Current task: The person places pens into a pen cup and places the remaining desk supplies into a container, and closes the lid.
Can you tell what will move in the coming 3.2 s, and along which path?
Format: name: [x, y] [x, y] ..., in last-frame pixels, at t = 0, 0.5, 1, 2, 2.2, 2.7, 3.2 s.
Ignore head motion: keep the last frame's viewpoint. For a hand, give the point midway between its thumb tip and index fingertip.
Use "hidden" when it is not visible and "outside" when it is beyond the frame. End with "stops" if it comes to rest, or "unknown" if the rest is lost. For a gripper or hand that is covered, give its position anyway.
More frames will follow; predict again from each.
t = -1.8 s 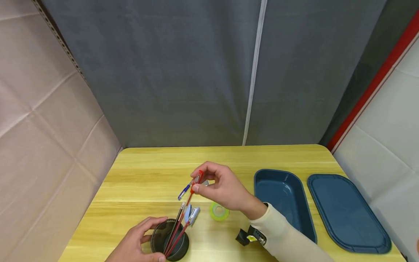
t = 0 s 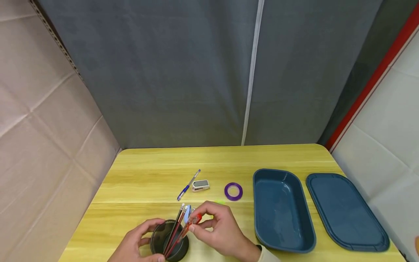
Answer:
red pen: [186, 231] [185, 234] [175, 239] stops
right hand: [189, 226] [187, 228] [188, 227] [195, 210] [194, 200] [187, 189] [186, 177]

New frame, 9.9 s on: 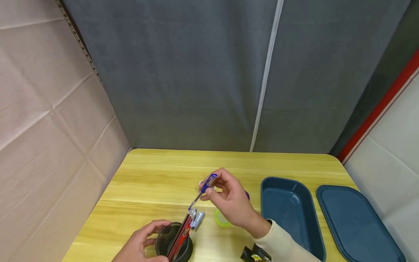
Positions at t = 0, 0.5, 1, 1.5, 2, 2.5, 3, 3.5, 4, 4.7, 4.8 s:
clear pen with blue cap: [202, 192] [197, 208] [193, 224] [189, 233] [178, 241] stops
left hand: [167, 237] [168, 238] [168, 238] [167, 237] [165, 239] [164, 238] [163, 237] [162, 230] [168, 223] [198, 227] [205, 228]
right hand: [205, 189] [201, 206] [197, 221] [194, 228] [192, 228] [201, 225] [222, 216] [240, 210] [262, 207] [299, 203] [304, 203]

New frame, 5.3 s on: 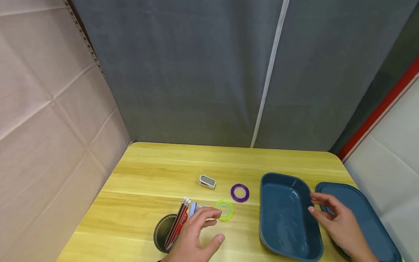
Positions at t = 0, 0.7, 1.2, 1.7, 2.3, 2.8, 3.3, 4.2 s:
green tape roll: [224, 210] [224, 210] [224, 210] [223, 209] [225, 213] [226, 214] [230, 215] [238, 216]
left hand: [222, 227] [227, 219] [225, 214] [224, 212] [225, 214] [226, 216] [228, 216] [235, 215]

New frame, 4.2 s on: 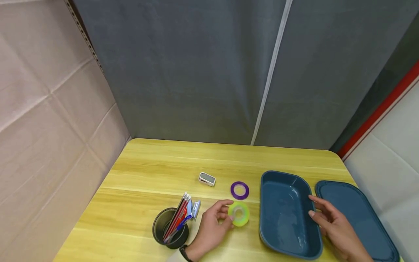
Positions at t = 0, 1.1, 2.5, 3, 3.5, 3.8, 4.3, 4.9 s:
green tape roll: [238, 214] [265, 214] [281, 218] [286, 225] stops
left hand: [235, 212] [262, 212] [284, 215] [283, 214] [273, 204] [267, 198] [255, 187] [246, 186]

